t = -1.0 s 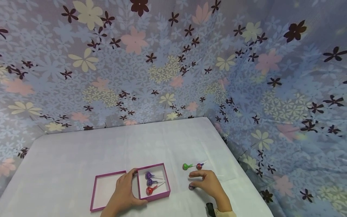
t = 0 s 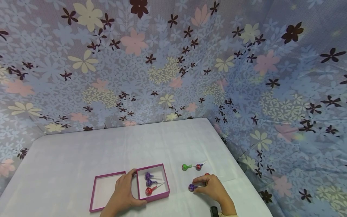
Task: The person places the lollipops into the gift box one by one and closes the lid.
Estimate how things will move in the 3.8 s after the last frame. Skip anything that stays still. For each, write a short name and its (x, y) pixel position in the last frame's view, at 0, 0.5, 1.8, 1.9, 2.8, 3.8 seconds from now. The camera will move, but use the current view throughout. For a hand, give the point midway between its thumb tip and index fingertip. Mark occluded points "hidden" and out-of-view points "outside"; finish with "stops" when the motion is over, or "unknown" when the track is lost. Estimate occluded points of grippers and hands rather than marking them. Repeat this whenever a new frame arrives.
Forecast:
purple lollipop: (191, 187) (192, 187) (187, 187) (188, 187) (175, 175) (150, 174)
right hand: (197, 185) (196, 186) (193, 186) (192, 187) (178, 175) (155, 172)

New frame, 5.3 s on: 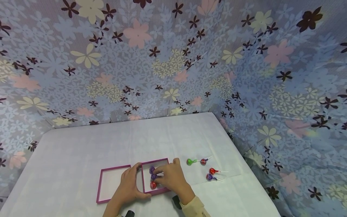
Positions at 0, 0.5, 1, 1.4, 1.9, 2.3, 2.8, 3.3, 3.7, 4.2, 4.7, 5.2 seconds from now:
right hand: (158, 176) (159, 179) (159, 180) (159, 180) (160, 177) (168, 168) (181, 165) (194, 162) (197, 161) stops

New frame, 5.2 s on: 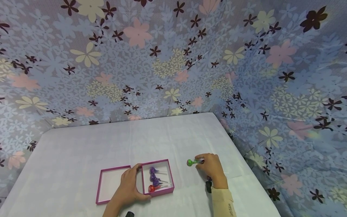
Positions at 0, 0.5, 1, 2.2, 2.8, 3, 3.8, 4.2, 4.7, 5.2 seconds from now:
green lollipop: (190, 163) (189, 163) (189, 162) (178, 161) (175, 162) (174, 162) (171, 160) (170, 159) (161, 162) (152, 168)
right hand: (199, 162) (195, 163) (193, 163) (182, 162) (179, 162) (178, 162) (175, 160) (175, 159) (166, 162) (157, 169)

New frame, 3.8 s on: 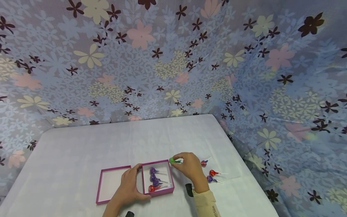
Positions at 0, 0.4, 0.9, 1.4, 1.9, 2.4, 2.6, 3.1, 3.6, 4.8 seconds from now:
green lollipop: (172, 160) (171, 160) (162, 162) (153, 169) (152, 173) (154, 175) (153, 175) (153, 176) stops
right hand: (176, 161) (175, 160) (167, 162) (157, 169) (156, 173) (158, 174) (157, 175) (157, 176) (159, 177) (163, 174)

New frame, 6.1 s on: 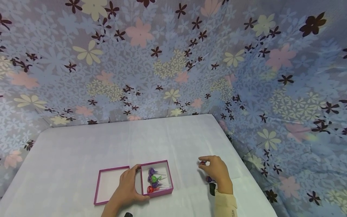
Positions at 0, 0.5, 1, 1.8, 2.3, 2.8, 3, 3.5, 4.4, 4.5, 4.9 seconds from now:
red and purple lollipop: (203, 163) (202, 163) (202, 163) (202, 163) (201, 162) (193, 158) (185, 158) (181, 159) (173, 158) (170, 160) (160, 164)
right hand: (202, 162) (205, 162) (206, 161) (206, 162) (204, 162) (196, 159) (189, 158) (185, 159) (177, 158) (174, 159) (164, 164)

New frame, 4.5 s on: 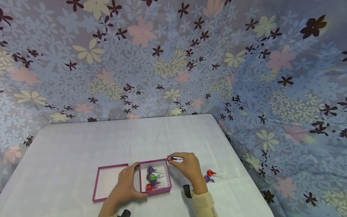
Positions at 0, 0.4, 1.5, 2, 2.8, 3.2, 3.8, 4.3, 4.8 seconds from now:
red and purple lollipop: (170, 159) (159, 163) (149, 178) (149, 180) (150, 184) (150, 187) stops
right hand: (173, 158) (164, 163) (153, 177) (154, 180) (156, 183) (158, 183) (164, 177) (188, 171) (203, 175)

